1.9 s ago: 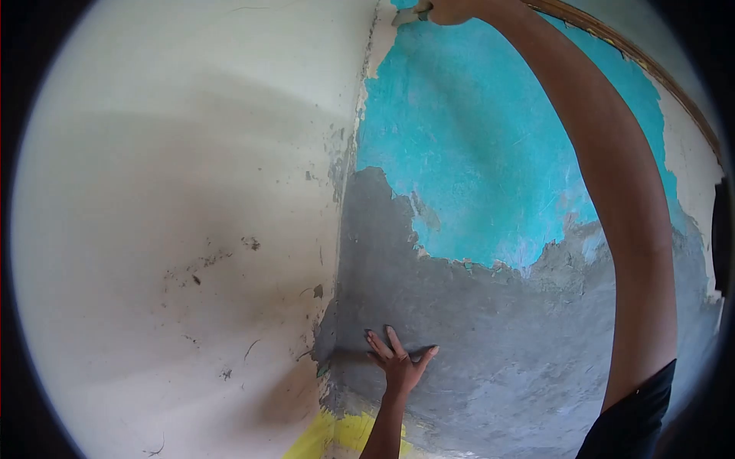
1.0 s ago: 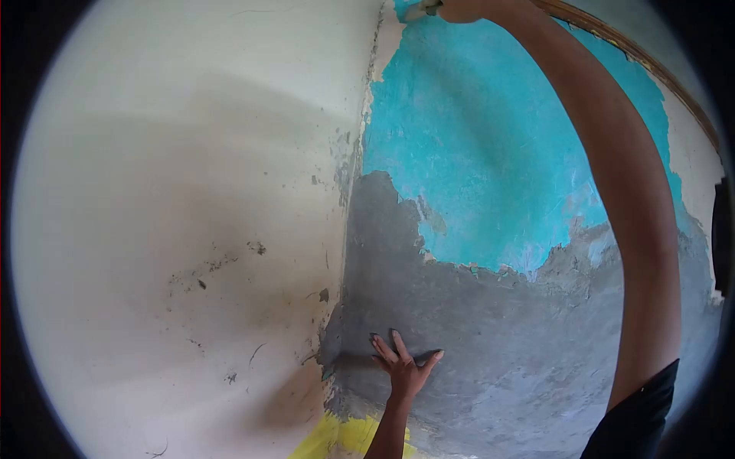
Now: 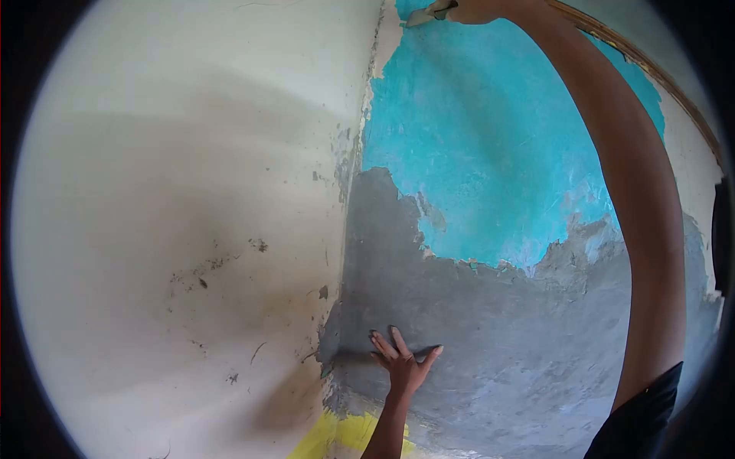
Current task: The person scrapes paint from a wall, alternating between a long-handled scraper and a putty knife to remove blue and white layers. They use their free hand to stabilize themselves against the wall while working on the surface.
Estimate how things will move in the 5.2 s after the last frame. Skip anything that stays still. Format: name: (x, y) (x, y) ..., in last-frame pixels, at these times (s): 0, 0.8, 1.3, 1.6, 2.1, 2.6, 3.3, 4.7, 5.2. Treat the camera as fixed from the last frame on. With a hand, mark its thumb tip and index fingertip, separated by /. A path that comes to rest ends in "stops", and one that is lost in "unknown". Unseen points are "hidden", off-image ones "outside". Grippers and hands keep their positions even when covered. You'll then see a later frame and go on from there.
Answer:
putty knife with teal handle: (430, 13) (424, 22) (426, 26) (408, 32) (420, 33) (421, 34) (415, 40) (422, 172) (394, 104)
right hand: (461, 19)/(446, 16) (457, 28)/(443, 27) (446, 32)/(433, 27) (440, 34)/(434, 28) (447, 41)/(425, 38) (455, 35)/(449, 30) (446, 42)/(427, 38) (425, 272)/(449, 221) (540, 370)/(553, 356)

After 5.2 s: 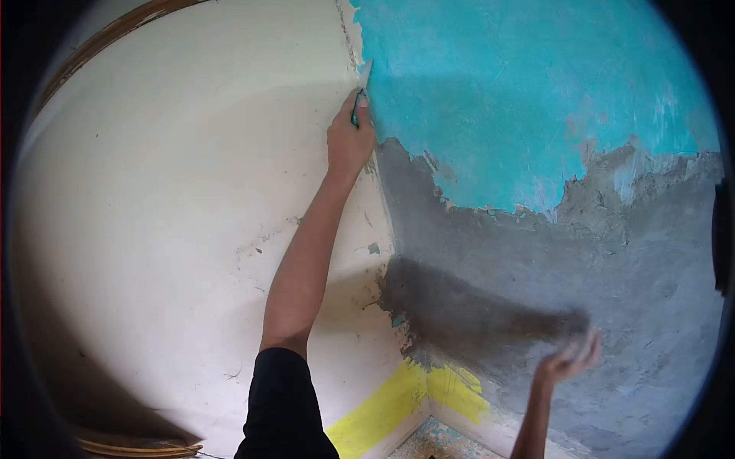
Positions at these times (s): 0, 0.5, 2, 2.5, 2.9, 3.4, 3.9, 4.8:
putty knife with teal handle: (362, 90) (356, 58) (357, 44) (347, 32) (351, 33) (355, 33) (344, 15) (344, 13)
left hand: (365, 103)/(361, 90) (362, 73)/(356, 67) (360, 56)/(355, 49) (352, 44)/(347, 40) (356, 45)/(351, 41) (356, 44)/(351, 39) (348, 26)/(347, 24) (349, 26)/(348, 25)
right hand: (574, 337)/(592, 322) (618, 351)/(641, 345) stops

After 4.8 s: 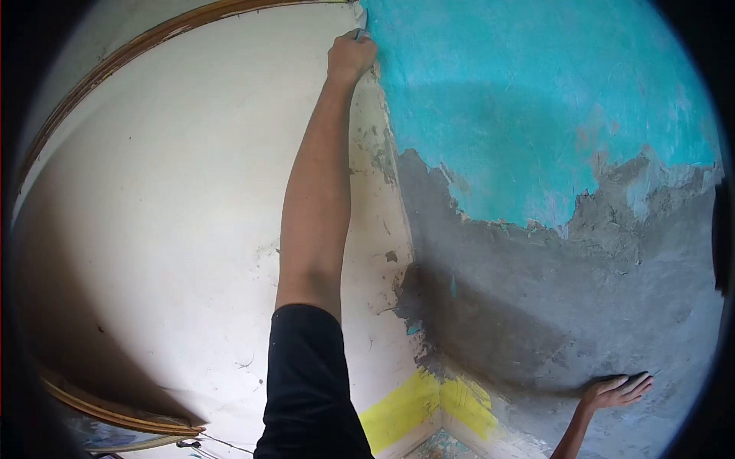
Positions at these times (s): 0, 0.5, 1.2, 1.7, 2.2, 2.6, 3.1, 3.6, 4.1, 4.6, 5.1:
putty knife with teal handle: (361, 28) (366, 31) (358, 19) (357, 21) (358, 24) (358, 31) (377, 103) (372, 91) (368, 85) (372, 68) (375, 72)
left hand: (365, 40)/(365, 38) (368, 41)/(363, 36) (365, 28)/(362, 26) (360, 34)/(360, 30) (362, 34)/(360, 32) (363, 46)/(363, 42) (379, 113)/(375, 105) (374, 101)/(368, 91) (368, 95)/(367, 91) (374, 77)/(370, 74) (374, 78)/(369, 72)

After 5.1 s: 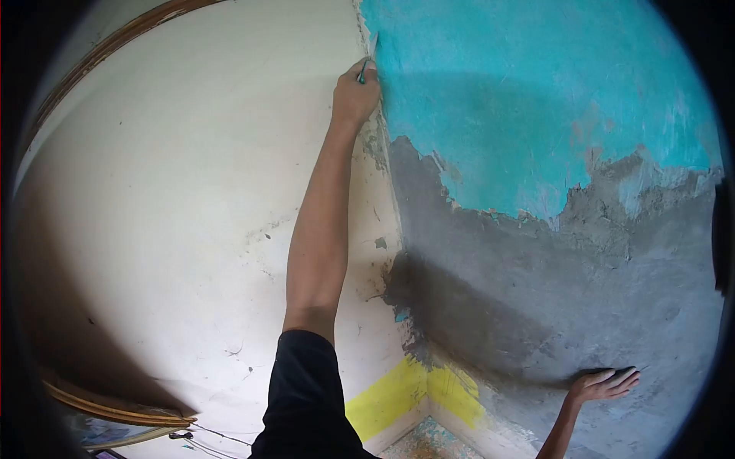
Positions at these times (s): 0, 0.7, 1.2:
putty knife with teal handle: (370, 59) (371, 50) (356, 25)
left hand: (369, 65)/(364, 58) (372, 58)/(367, 56) (359, 34)/(358, 36)

